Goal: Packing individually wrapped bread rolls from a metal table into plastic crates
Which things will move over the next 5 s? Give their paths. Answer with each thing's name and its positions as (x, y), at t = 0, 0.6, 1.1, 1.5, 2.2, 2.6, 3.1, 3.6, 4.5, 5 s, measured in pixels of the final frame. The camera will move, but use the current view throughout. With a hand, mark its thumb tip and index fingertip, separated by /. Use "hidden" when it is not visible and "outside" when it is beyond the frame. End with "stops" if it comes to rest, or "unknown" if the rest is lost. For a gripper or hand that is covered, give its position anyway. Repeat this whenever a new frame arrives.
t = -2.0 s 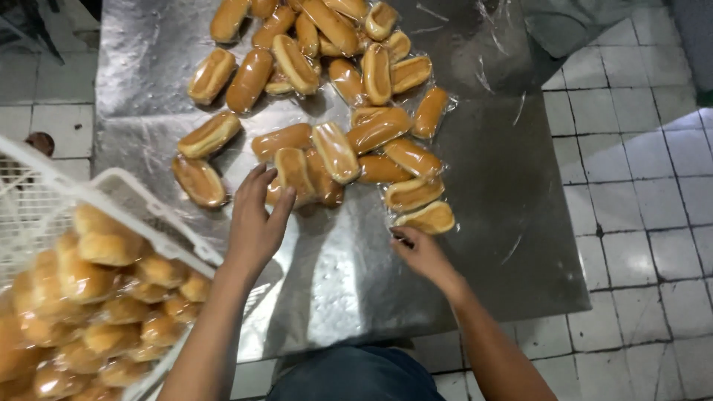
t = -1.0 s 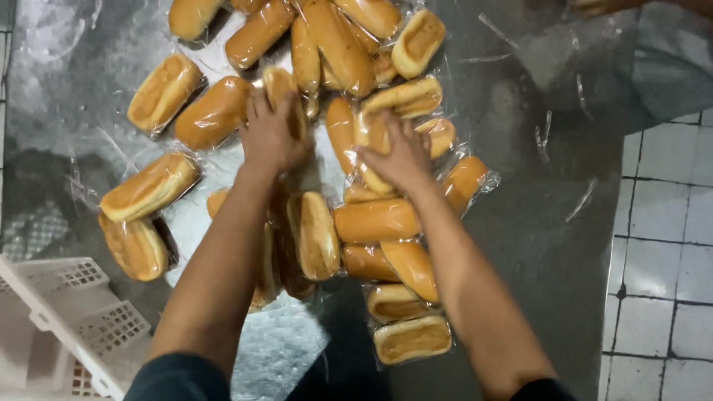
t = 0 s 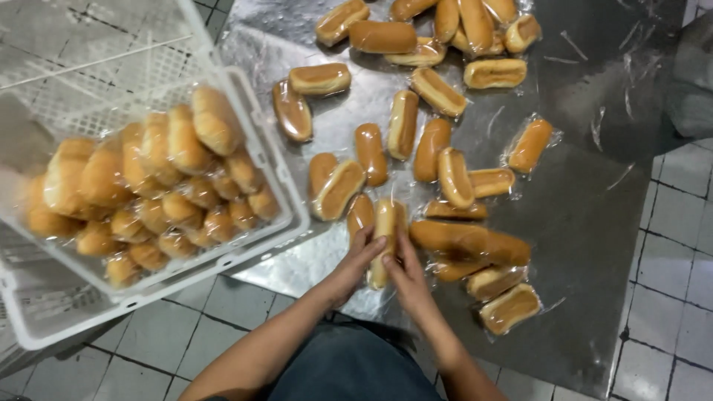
wrapped bread roll: (383, 242) (303, 274) (310, 283) (368, 302) (414, 321) (381, 299) (378, 310) (378, 316) (404, 299) (393, 351)
wrapped bread roll: (399, 223) (391, 226) (384, 252) (383, 259) stops
left hand: (390, 230)/(377, 218) (310, 273)/(303, 262) (310, 289)/(308, 267) (345, 295)/(345, 272) (385, 339)/(391, 332) (362, 295)/(367, 283) (368, 283)/(369, 268) (392, 289)/(398, 275) (400, 284)/(408, 274) (417, 357)/(413, 352)
right hand: (385, 256)/(400, 223) (374, 253)/(401, 231) (367, 284)/(383, 274) (357, 299)/(382, 263) (448, 338)/(452, 318) (421, 291)/(420, 288) (462, 284)/(462, 276) (402, 284)/(404, 286) (470, 282)/(481, 269) (417, 350)/(398, 323)

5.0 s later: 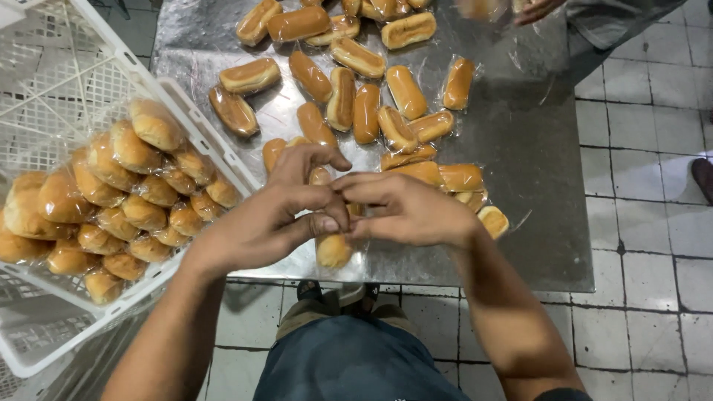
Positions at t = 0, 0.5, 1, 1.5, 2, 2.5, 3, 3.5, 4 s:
wrapped bread roll: (333, 247) (327, 216) (322, 249) (302, 243) (300, 257) (283, 255) (307, 241) (299, 237) (288, 236)
wrapped bread roll: (348, 218) (348, 218) (348, 218) (348, 218) (348, 218) (348, 218) (329, 242) (318, 232) (308, 234)
left hand: (338, 227)/(341, 231) (324, 211)/(315, 166) (297, 193)/(306, 199) (298, 256)/(297, 256) (309, 280)/(299, 281) (288, 255)/(282, 262) (325, 244)/(300, 248) (312, 248)/(287, 242) (321, 250)/(277, 242)
right hand: (348, 234)/(329, 219) (340, 176)/(344, 177) (332, 186)/(335, 187) (314, 249)/(320, 244) (308, 267)/(322, 261) (315, 260)/(321, 243) (314, 266)/(333, 235) (319, 253)/(326, 227) (405, 190)/(398, 165)

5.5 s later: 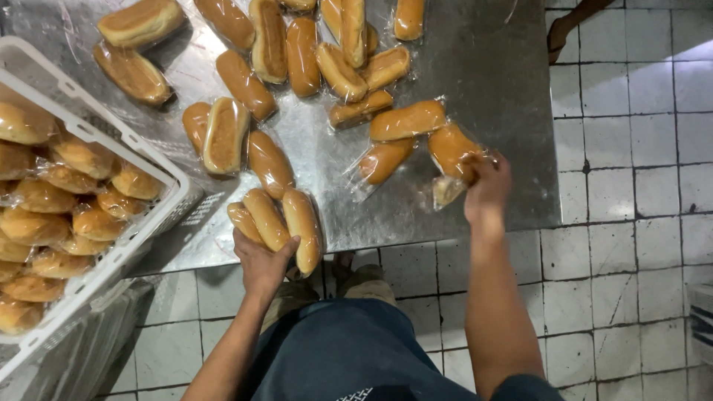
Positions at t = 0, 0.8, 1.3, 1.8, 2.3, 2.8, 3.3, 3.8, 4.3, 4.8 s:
wrapped bread roll: (245, 223) (239, 222) (246, 238) (64, 301) outside hidden hidden hidden hidden hidden
wrapped bread roll: (267, 218) (260, 216) (262, 234) (80, 290) outside outside hidden hidden hidden hidden
wrapped bread roll: (302, 231) (297, 227) (292, 237) (148, 264) outside outside outside outside stops
wrapped bread roll: (457, 151) (320, 175) (315, 220) (187, 228) outside outside hidden hidden hidden hidden
wrapped bread roll: (270, 164) (270, 164) (270, 164) (270, 164) (270, 164) (270, 164) (270, 164) (267, 176) (275, 204) (297, 179)
wrapped bread roll: (448, 190) (445, 169) stops
left hand: (298, 239)/(231, 229) (294, 236)/(228, 228) (281, 255)/(236, 241) (129, 321)/(48, 309) outside outside outside outside (285, 187)/(275, 193) (254, 167)/(245, 186)
right hand: (465, 159)/(490, 148) (315, 199)/(332, 162) (289, 239)/(320, 202) (151, 291)/(166, 225) outside outside outside (239, 197)/(261, 160) (287, 218)/(287, 186) (295, 190)/(291, 159)

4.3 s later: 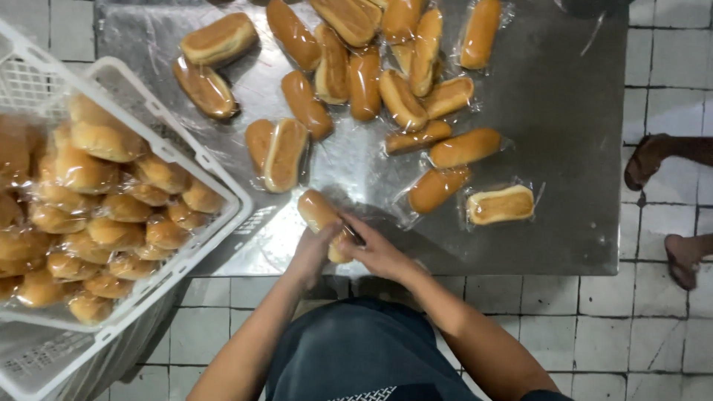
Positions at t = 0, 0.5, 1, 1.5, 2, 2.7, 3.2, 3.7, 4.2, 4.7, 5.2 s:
wrapped bread roll: (325, 224) (353, 208) (317, 224) (282, 235) (300, 238) (331, 270) (311, 226) (322, 233) (346, 190) (334, 200) (331, 196)
wrapped bread roll: (438, 188) (438, 188) (438, 188) (438, 188) (438, 188) (438, 188) (438, 188) (438, 188) (438, 188) (438, 188) (424, 193)
left hand: (344, 218)/(329, 217) (325, 210)/(308, 217) (268, 212)/(275, 205) (234, 231)/(238, 215) (244, 249)/(249, 236) (252, 250)/(282, 223) (293, 253)/(261, 187) (261, 191)/(272, 196) (335, 218)/(325, 219) (352, 213)/(336, 215) (340, 203)/(315, 185)
right hand: (341, 248)/(342, 214) (357, 229)/(356, 199) (313, 243)/(317, 213) (256, 241)/(250, 233) (336, 209)/(299, 197) (295, 275)/(293, 267) (318, 190)/(324, 196) (321, 178)/(324, 179) (360, 210)/(369, 206) (341, 245)/(337, 234) (419, 211)/(423, 177)

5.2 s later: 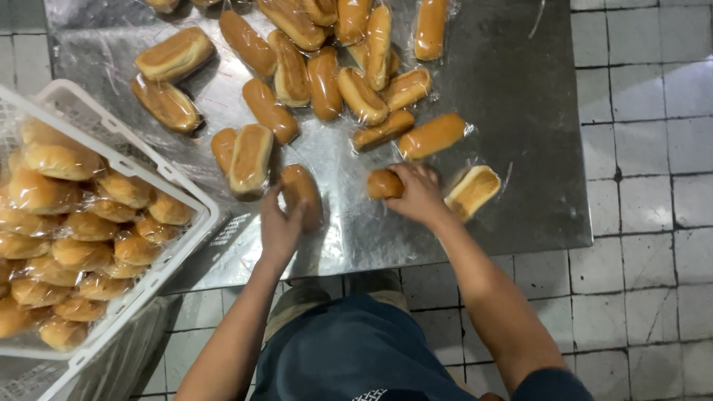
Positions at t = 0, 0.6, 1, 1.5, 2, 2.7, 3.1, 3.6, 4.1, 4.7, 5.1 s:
wrapped bread roll: (392, 184) (313, 243) (273, 232) (229, 250) (232, 250) (242, 316) (238, 251) (273, 238) (338, 184) (351, 191) (335, 197)
left hand: (305, 199)/(280, 185) (266, 178)/(302, 171) (254, 180)/(261, 176) (233, 196)/(237, 179) (225, 206)/(234, 190) (270, 244)/(298, 231) (265, 210)/(255, 170) (259, 177)/(279, 181) (336, 190)/(326, 187) (306, 198)/(277, 200) (337, 206)/(314, 215)
right hand: (388, 201)/(389, 168) (337, 231)/(310, 195) (305, 212)/(296, 157) (254, 204)/(251, 192) (344, 138)/(335, 114) (296, 253)/(293, 247) (280, 186)/(281, 185) (311, 165)/(307, 171) (353, 182)/(362, 187) (361, 202)/(373, 191) (341, 234)/(349, 204)

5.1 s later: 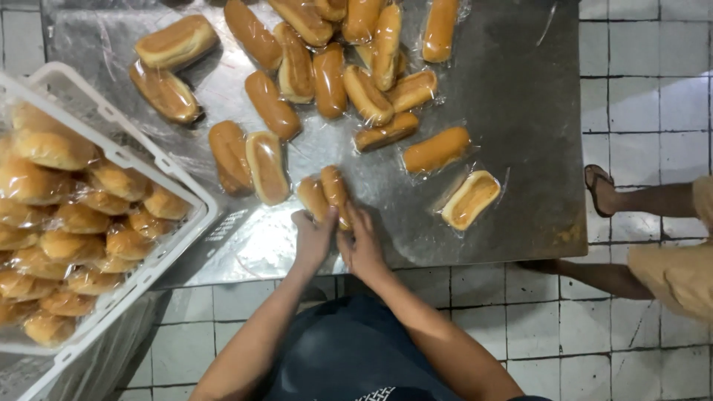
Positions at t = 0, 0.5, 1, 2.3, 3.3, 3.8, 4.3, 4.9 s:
wrapped bread roll: (314, 198) (306, 194) (277, 259) outside hidden hidden hidden hidden
wrapped bread roll: (336, 197) (330, 195) (299, 252) outside outside hidden hidden hidden
wrapped bread roll: (436, 150) (434, 150) (345, 205) outside outside stops
wrapped bread roll: (368, 95) (368, 95) (368, 95) (368, 95) (368, 95) (368, 95) (379, 118) (366, 146)
wrapped bread roll: (387, 131) (387, 131) (387, 131) (387, 131) (387, 131) (387, 131) (387, 131) (350, 201)
wrapped bread roll: (267, 167) (267, 167) (267, 167) (267, 167) (267, 167) (267, 167) (261, 157) (265, 190)
left hand: (337, 206)/(313, 214) (344, 217)/(297, 199) (301, 275)/(271, 248) outside outside outside (294, 192)/(263, 161) (343, 182)/(352, 182)
right hand: (339, 234)/(349, 204) (437, 174)/(422, 135) (352, 224)/(358, 182) outside (80, 173)/(56, 147) (365, 164)/(376, 133) (386, 137)/(397, 124) (382, 179)/(381, 170)

